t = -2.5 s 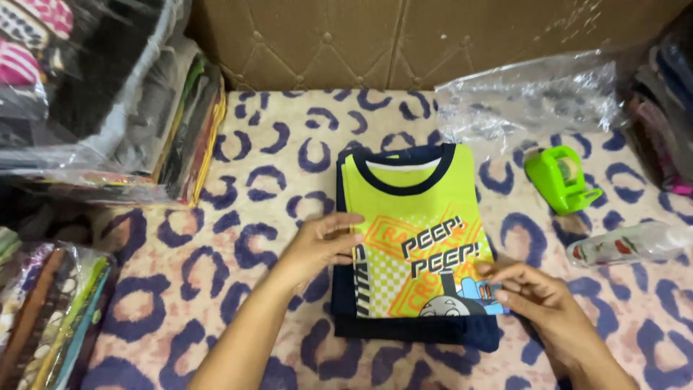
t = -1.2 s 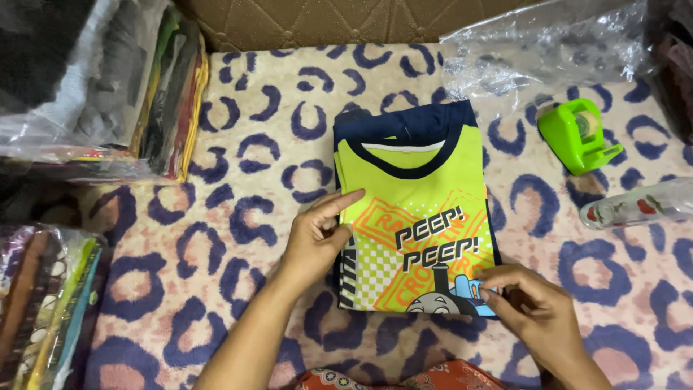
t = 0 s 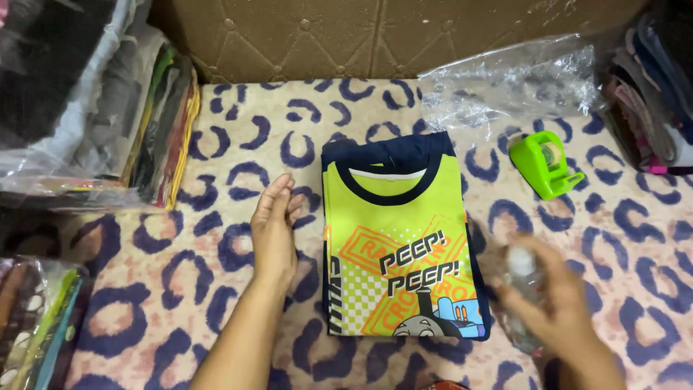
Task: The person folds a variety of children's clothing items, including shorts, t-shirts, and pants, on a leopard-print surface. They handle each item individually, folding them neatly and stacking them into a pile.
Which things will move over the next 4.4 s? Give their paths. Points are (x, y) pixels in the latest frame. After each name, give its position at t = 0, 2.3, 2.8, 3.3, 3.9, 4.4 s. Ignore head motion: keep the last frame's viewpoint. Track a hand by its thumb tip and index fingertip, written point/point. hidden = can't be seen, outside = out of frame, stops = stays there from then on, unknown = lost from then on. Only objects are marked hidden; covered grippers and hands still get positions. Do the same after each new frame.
clear spray bottle with cherry label: (524, 297) (573, 266) stops
blue Angry Birds t-shirt: hidden hidden hidden (521, 82) (402, 235) (402, 245)
left hand: (286, 195)/(289, 179) (291, 195)/(295, 180) (289, 196)/(293, 179) (338, 122)/(421, 151) (356, 251)/(333, 196) (353, 260)/(354, 215)

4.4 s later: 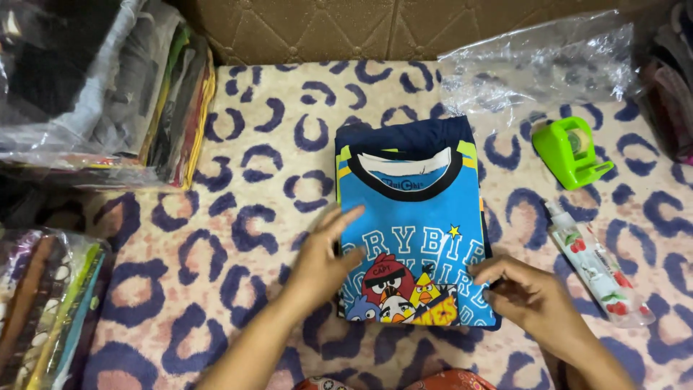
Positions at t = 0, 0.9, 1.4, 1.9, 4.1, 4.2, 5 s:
clear spray bottle with cherry label: (598, 265) (595, 272) (583, 288) (497, 276) (540, 248) stops
brown buttoned shirt with yellow pockets: hidden hidden hidden hidden hidden (571, 41) (415, 205)
left hand: (361, 253)/(364, 206) (461, 290)/(466, 223) (365, 194)/(340, 154) (317, 170)/(302, 150) (348, 196)/(383, 258) (352, 170)/(446, 228) (358, 191)/(362, 167)
right hand: (490, 304)/(477, 286) (573, 271)/(589, 203) (553, 260)/(582, 214) (481, 267)/(488, 238) unknown

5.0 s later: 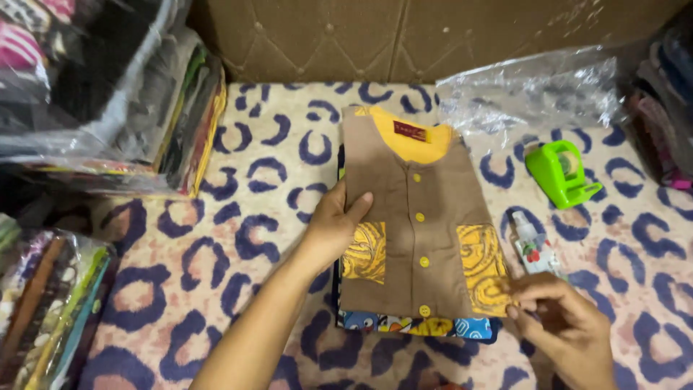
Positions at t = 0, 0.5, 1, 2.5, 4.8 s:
clear spray bottle with cherry label: (538, 256) (538, 256) (538, 256) (523, 272) (571, 256)
brown buttoned shirt with yellow pockets: (420, 217) (421, 235) (426, 253) stops
left hand: (366, 201)/(369, 179) (367, 220)/(357, 184) (395, 225)/(361, 167) (356, 209)/(342, 178) unknown
right hand: (507, 317)/(511, 303) (503, 340)/(499, 325) (540, 305)/(541, 286) (497, 276)/(511, 241) unknown

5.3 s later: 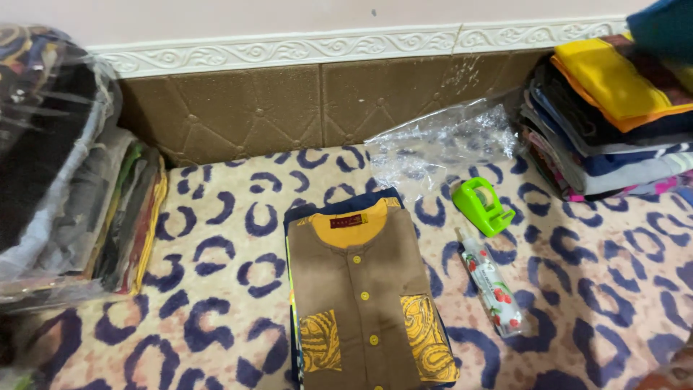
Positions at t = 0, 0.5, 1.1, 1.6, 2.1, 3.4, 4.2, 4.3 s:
clear spray bottle with cherry label: (492, 285) (492, 285) (492, 285) (492, 285) (492, 285) (488, 298) (476, 331) (461, 322)
blue New York t-shirt: hidden (455, 163) (357, 275) (359, 287) (361, 289) (358, 300) stops
left hand: outside/(319, 330) (369, 190)/(329, 143) (287, 318)/(289, 297) (301, 319)/(307, 281) (305, 332)/(311, 293) outside/(450, 357) (225, 269)/(230, 254) (232, 269)/(236, 254)

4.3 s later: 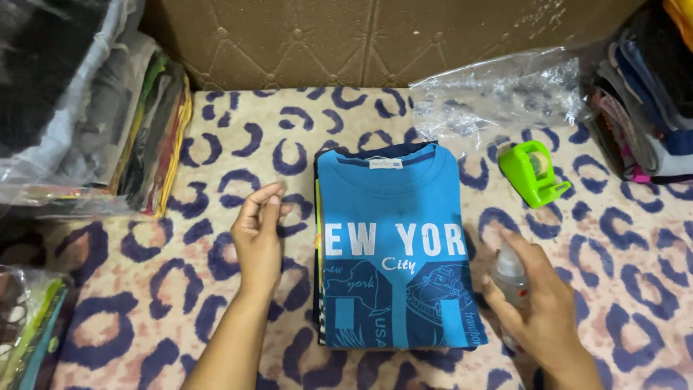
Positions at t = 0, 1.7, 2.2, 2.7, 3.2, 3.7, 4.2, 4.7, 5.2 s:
clear spray bottle with cherry label: (511, 288) (536, 276) (536, 276) (536, 276) (536, 276) (536, 276) (536, 276) (504, 242) (520, 285)
yellow Big Dreams t-shirt: (682, 15) outside (658, 87) (533, 158) (407, 229) (403, 250) (399, 250) (397, 256) (397, 256)
left hand: (275, 200)/(280, 186) (276, 202)/(280, 192) (280, 204)/(285, 193) (354, 181)/(416, 207) (352, 207)/(356, 194) (347, 236)/(341, 200) (340, 232)/(325, 183) (448, 355)/(475, 320) (384, 264)/(373, 211)
right hand: (486, 286)/(507, 234) outside unknown

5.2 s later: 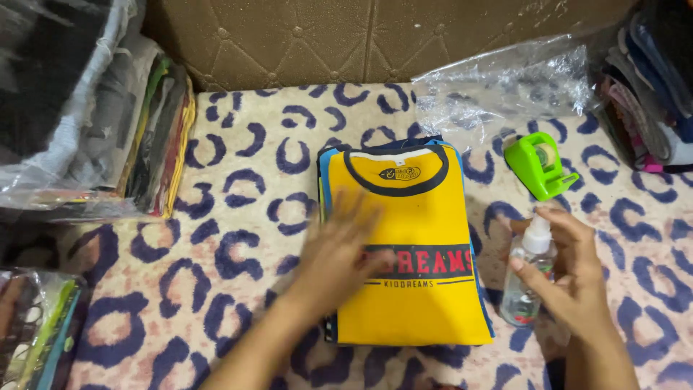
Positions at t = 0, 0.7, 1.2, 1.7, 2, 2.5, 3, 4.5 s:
clear spray bottle with cherry label: (528, 275) (515, 279) (503, 263) (518, 255) stops
orange shorts: outside outside outside outside outside outside outside (538, 74)
left hand: (391, 256)/(378, 204) (318, 207)/(309, 181) (314, 206)/(306, 182) (318, 205)/(310, 180) (317, 204)/(311, 182) (315, 204)/(308, 181) (309, 202)/(303, 181) (294, 183)/(325, 186)
right hand: (513, 270)/(541, 214) (484, 273)/(511, 225) (482, 273)/(496, 224) (672, 114)/outside outside outside outside (658, 63)/(644, 65)

